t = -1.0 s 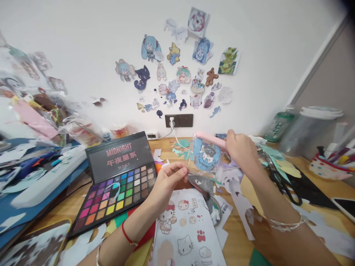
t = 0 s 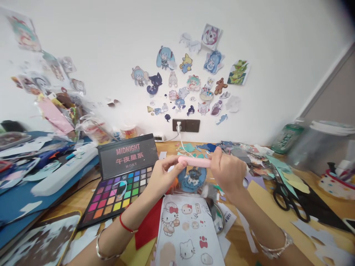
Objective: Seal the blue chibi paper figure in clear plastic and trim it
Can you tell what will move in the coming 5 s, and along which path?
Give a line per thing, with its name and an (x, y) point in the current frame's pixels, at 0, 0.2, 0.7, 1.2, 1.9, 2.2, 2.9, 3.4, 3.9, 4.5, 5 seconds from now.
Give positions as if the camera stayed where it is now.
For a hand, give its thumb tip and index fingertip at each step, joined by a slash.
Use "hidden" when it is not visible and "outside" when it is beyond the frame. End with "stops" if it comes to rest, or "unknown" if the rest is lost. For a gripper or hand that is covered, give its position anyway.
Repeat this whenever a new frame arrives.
blue chibi paper figure in clear plastic: (192, 177) (192, 177) (195, 175) (191, 171) (176, 216) (174, 229) (182, 176) (181, 145) (173, 146) (182, 141) (182, 150)
pink mini heat sealer: (200, 162) (199, 162) (202, 159) (215, 153) (217, 200) (212, 208) (213, 177) (209, 161) (201, 163) (208, 159) (209, 163)
left hand: (187, 162)/(190, 161) (188, 162)/(191, 162) (191, 167)/(191, 174) (187, 160)/(184, 172) (193, 193)/(189, 197) (197, 206)/(191, 209) (166, 152)/(172, 160) (193, 166)/(196, 164) (180, 161)/(184, 168) (165, 154)/(166, 149) (172, 160)/(175, 161)
right hand: (217, 150)/(213, 162) (217, 150)/(212, 161) (218, 147)/(212, 160) (224, 142)/(213, 160) (209, 164)/(219, 181) (203, 171)/(218, 186) (217, 150)/(219, 165) (225, 145)/(218, 157) (216, 151)/(213, 163) (214, 152)/(214, 168) (216, 152)/(220, 167)

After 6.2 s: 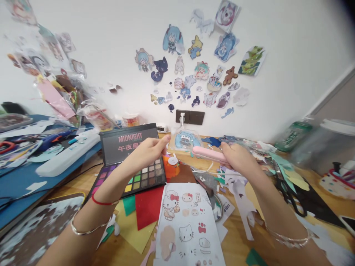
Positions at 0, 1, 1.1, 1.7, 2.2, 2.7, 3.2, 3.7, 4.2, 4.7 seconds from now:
blue chibi paper figure in clear plastic: (187, 140) (179, 147) (181, 142) (170, 135) (176, 140) (183, 149) (181, 144) (189, 154) (188, 165) (190, 161)
pink mini heat sealer: (212, 154) (205, 157) (204, 157) (202, 164) (202, 173) (193, 174) stops
left hand: (172, 139)/(163, 156) (193, 161)/(198, 155) (193, 159)/(193, 147) (172, 134)/(173, 139) (177, 140)/(177, 142) (184, 149)/(183, 148) (182, 142)/(181, 142) (187, 147)/(187, 147) (190, 150)/(188, 148) (186, 157)/(187, 157)

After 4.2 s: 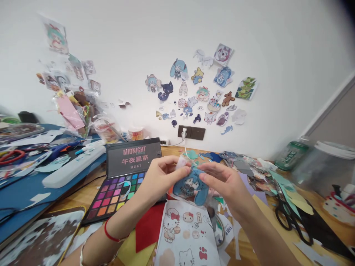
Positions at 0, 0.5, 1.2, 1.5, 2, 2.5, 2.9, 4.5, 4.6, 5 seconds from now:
blue chibi paper figure in clear plastic: (191, 184) (193, 180) (198, 208) (201, 211) (203, 196) (206, 198) (207, 196) (205, 190) (209, 193) (225, 208)
left hand: (192, 169)/(191, 168) (189, 177)/(191, 177) (194, 183)/(191, 188) (193, 181)/(191, 180) (191, 173)/(189, 162) (192, 176)/(192, 182) (193, 171)/(195, 173) (207, 195)/(209, 196) (213, 200)/(213, 203) (232, 227)/(229, 228)
right hand: (199, 173)/(197, 170) (203, 180)/(200, 179) (205, 188)/(198, 187) (207, 183)/(202, 187) (211, 175)/(206, 174) (213, 173)/(208, 174) (213, 171)/(210, 172) unknown

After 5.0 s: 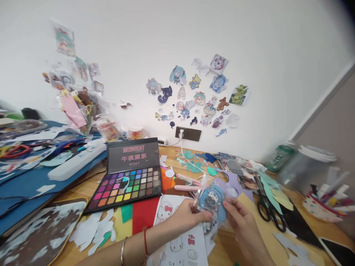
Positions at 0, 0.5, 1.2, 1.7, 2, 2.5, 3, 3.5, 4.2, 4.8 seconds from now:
blue chibi paper figure in clear plastic: (212, 201) (213, 204) (212, 198) (195, 162) (177, 148) (174, 151) (168, 146) (176, 154) (170, 155) (172, 156)
black scissors: (266, 202) (266, 202) (268, 203) (280, 186) (216, 169) (185, 188) (203, 178) (201, 178) (205, 182) (203, 181)
left hand: (216, 216)/(214, 218) (216, 216)/(211, 239) (213, 204)/(214, 208) (201, 168)/(201, 170) (179, 150)/(182, 151) (178, 152)/(178, 154) (171, 148)/(172, 147) (181, 156)/(181, 156) (177, 157)/(178, 161) (179, 160)/(177, 167)
right hand: (223, 202)/(225, 201) (225, 203)/(227, 204) (268, 211)/(269, 211) (268, 187)/(278, 188) (245, 203)/(205, 185) (193, 189)/(176, 196) (210, 211)/(183, 194) (197, 217)/(188, 212) (191, 215)/(185, 200) (215, 226)/(210, 221)

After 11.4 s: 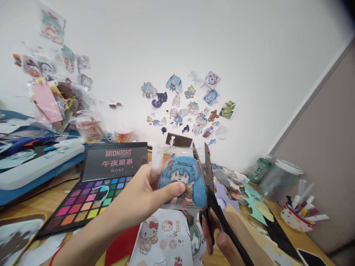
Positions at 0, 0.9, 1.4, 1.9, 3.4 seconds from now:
blue chibi paper figure in clear plastic: (182, 180) (182, 182) (182, 181) (183, 188) (180, 177)
black scissors: (210, 197) (210, 195) (209, 195) (210, 197) (205, 186)
left hand: (190, 186)/(190, 192) (190, 188)/(188, 190) (188, 185)/(185, 191) (189, 193)/(187, 198) (192, 178)/(188, 172)
right hand: (219, 235)/(207, 247) (213, 226)/(209, 237) (210, 226)/(210, 240) (214, 225)/(203, 239) (206, 205)/(199, 226)

